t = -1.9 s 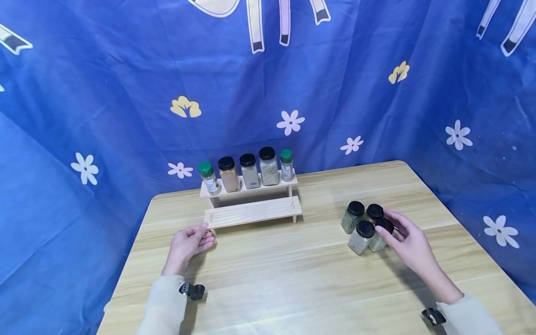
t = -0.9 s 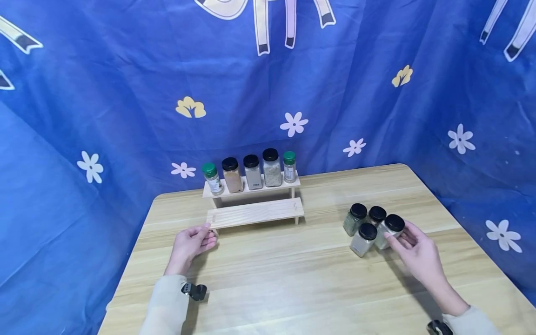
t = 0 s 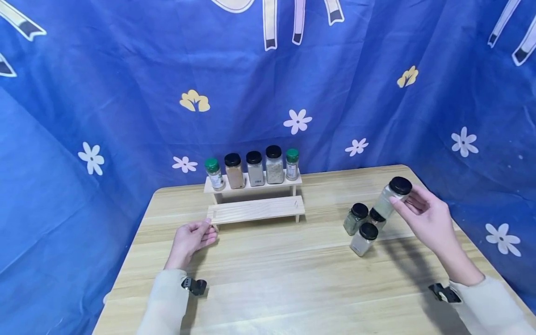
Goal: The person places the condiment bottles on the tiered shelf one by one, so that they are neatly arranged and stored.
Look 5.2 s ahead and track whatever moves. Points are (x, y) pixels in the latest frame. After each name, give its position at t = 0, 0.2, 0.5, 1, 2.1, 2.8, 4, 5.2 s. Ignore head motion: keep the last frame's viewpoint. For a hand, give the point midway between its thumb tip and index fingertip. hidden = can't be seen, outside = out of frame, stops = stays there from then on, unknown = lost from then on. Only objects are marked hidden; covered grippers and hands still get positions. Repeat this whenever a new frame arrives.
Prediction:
pale green spice jar with black lid: (391, 197) (372, 190) (330, 187) (265, 193) (231, 203) stops
right hand: (382, 194) (362, 186) (317, 183) (251, 188) (214, 196) (214, 197) (325, 184) (361, 222)

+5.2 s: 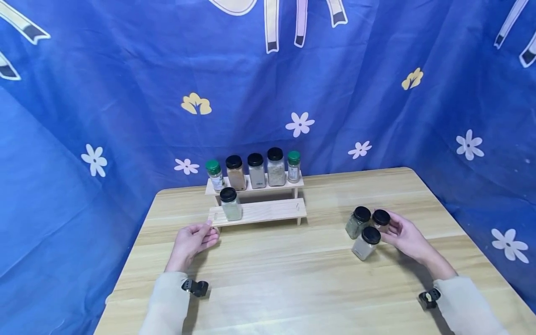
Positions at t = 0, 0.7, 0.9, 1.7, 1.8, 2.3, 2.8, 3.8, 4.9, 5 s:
brown spice jar with black lid: (379, 222) (391, 215) (398, 203) (343, 172) (332, 173) (290, 184) (263, 196) (251, 203) stops
right hand: (363, 225) (379, 216) (386, 205) (330, 173) (319, 174) (276, 185) (248, 196) (236, 200) (263, 198) (268, 197)

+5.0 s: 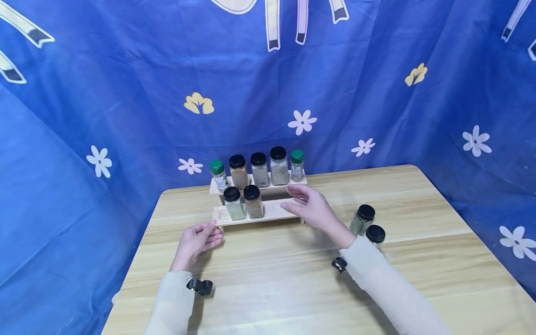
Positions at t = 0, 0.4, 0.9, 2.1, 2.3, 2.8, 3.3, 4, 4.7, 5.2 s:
gray spice jar with black lid: (374, 238) (374, 238) (374, 238) (357, 236) (344, 225) (304, 195) (277, 191) (273, 198) stops
right hand: (271, 196) (313, 195) (358, 210) (342, 233) (330, 222) (290, 192) (261, 188) (256, 193) (262, 194) (296, 189)

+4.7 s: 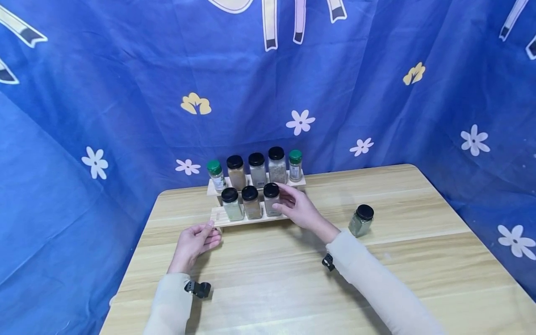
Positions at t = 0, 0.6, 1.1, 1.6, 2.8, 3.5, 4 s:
dark green herb jar with black lid: (361, 221) (361, 221) (361, 221) (361, 221) (346, 209) (300, 195) (296, 196)
right hand: (260, 195) (294, 190) (340, 187) (350, 207) (333, 207) (285, 192) (280, 192)

